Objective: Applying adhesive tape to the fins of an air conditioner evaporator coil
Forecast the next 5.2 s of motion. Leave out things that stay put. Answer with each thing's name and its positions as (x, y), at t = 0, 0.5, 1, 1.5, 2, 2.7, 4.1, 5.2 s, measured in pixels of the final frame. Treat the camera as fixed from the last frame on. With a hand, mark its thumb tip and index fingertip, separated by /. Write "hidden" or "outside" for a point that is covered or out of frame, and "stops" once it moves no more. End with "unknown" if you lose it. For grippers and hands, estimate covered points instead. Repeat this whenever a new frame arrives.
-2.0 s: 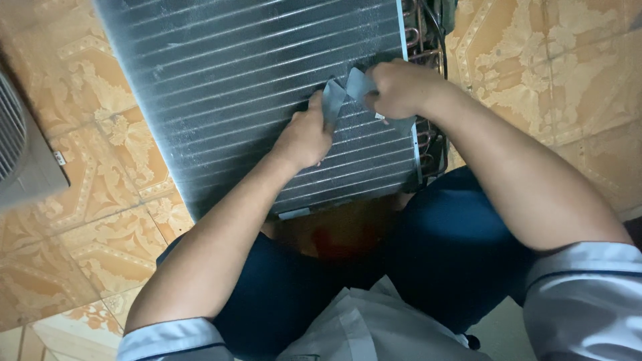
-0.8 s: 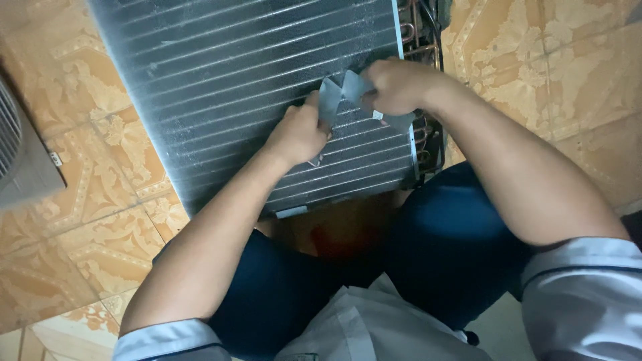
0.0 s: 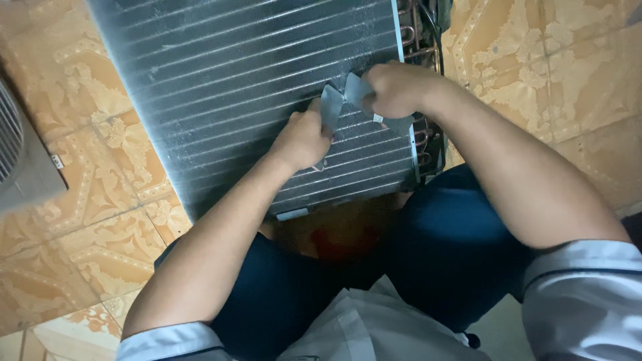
left hand: (328, 133)/(327, 113) (330, 132)/(329, 115) (330, 131)/(332, 119) (326, 130)/(326, 113) (325, 125)/(325, 114) (332, 133)/(331, 126) (328, 132)/(329, 111) (334, 134)/(334, 115)

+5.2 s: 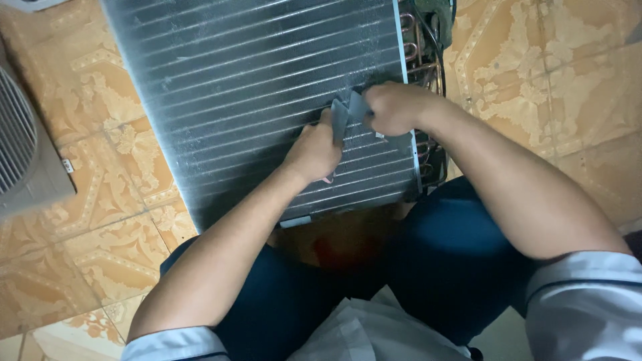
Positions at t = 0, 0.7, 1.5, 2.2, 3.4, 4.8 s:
left hand: (338, 143)/(338, 124) (328, 134)/(332, 121) (337, 147)/(332, 124) (342, 145)/(338, 122) (333, 149)/(337, 134) (345, 151)/(341, 128)
right hand: (376, 120)/(380, 119) (384, 117)/(391, 113) (376, 116)/(386, 120) (376, 121)/(380, 121) (383, 125)/(390, 119) (378, 119)/(380, 120)

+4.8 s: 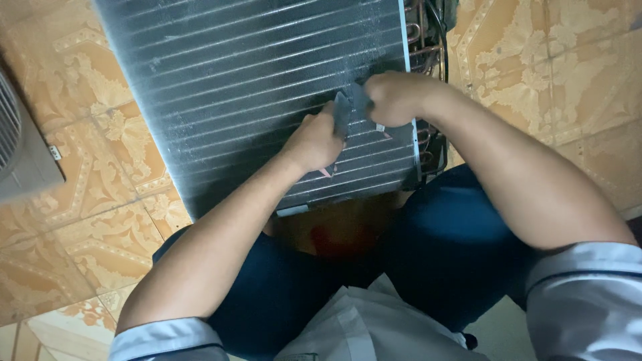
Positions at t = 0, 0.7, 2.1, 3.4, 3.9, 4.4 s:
left hand: (344, 140)/(340, 116) (326, 134)/(332, 117) (334, 137)/(336, 128) (330, 133)/(329, 113) (329, 133)/(330, 103) (325, 132)/(332, 110)

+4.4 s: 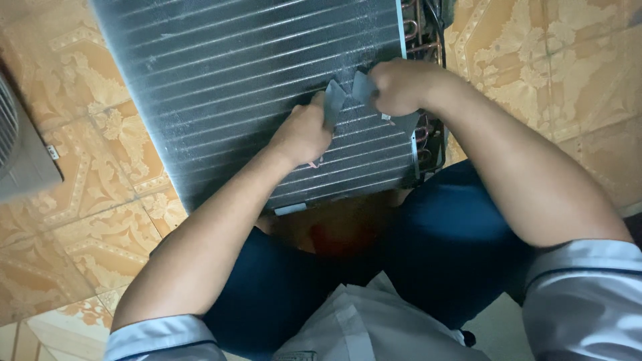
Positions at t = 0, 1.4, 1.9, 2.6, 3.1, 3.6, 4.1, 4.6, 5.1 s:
left hand: (324, 129)/(331, 107) (328, 126)/(327, 95) (331, 133)/(333, 106) (330, 132)/(331, 102) (330, 125)/(331, 98) (334, 128)/(329, 95) stops
right hand: (387, 103)/(386, 103) (385, 99)/(388, 103) (377, 102)/(381, 90) (379, 94)/(388, 102) (380, 95)/(388, 106) (380, 100)/(386, 107) (380, 95)/(384, 103) (379, 98)/(386, 105) (377, 100)/(387, 108)

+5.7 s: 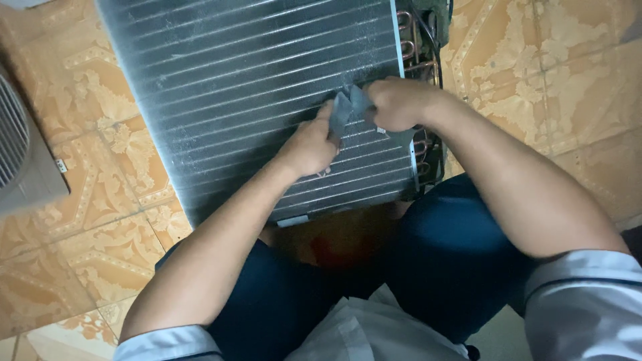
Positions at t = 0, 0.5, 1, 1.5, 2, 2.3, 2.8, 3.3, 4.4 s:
narrow gray metal plate: (339, 116) (333, 111) (337, 109) (248, 40) (298, 81) (336, 109) (335, 112) (335, 109) (332, 104)
gray metal plate with white sticker: (363, 104) (368, 94) (364, 96) (368, 97) (369, 92) (367, 96) (366, 96) (365, 94) (369, 87)
left hand: (335, 141)/(334, 107) (328, 136)/(328, 97) (331, 131)/(328, 97) (260, 64)/(215, 31) (299, 86)/(300, 56) (333, 124)/(329, 97) (328, 127)/(324, 105) (332, 125)/(327, 102) (326, 116)/(331, 90)
right hand: (376, 113)/(380, 117) (381, 106)/(380, 99) (369, 105)/(380, 108) (379, 109)/(381, 109) (382, 105)/(389, 106) (378, 100)/(382, 107) (374, 99)/(382, 105) (371, 104)/(378, 96) (377, 97)/(387, 94)

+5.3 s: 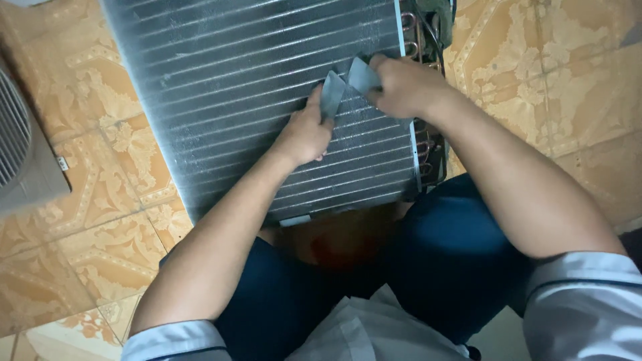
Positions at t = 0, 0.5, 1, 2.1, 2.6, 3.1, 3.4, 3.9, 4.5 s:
narrow gray metal plate: (330, 98) (330, 101) (331, 103) (330, 103) (332, 110) (331, 111) (330, 114) (333, 117) (335, 122)
gray metal plate with white sticker: (367, 80) (367, 85) (367, 85) (363, 88) (365, 92) (365, 99) (366, 102) (368, 107) (369, 109)
left hand: (326, 120)/(320, 84) (327, 121)/(322, 87) (328, 119)/(322, 87) (323, 116)/(323, 88) (327, 123)/(320, 102) (326, 124)/(320, 104) (325, 128)/(321, 109) (325, 129)/(323, 111) (326, 135)/(326, 119)
right hand: (375, 95)/(380, 76) (375, 99)/(381, 86) (376, 98)/(376, 82) (374, 102)/(378, 93) (379, 104)/(382, 106) (381, 109)/(386, 115) (377, 111)/(389, 121) (384, 119)/(388, 123) (384, 119)/(384, 120)

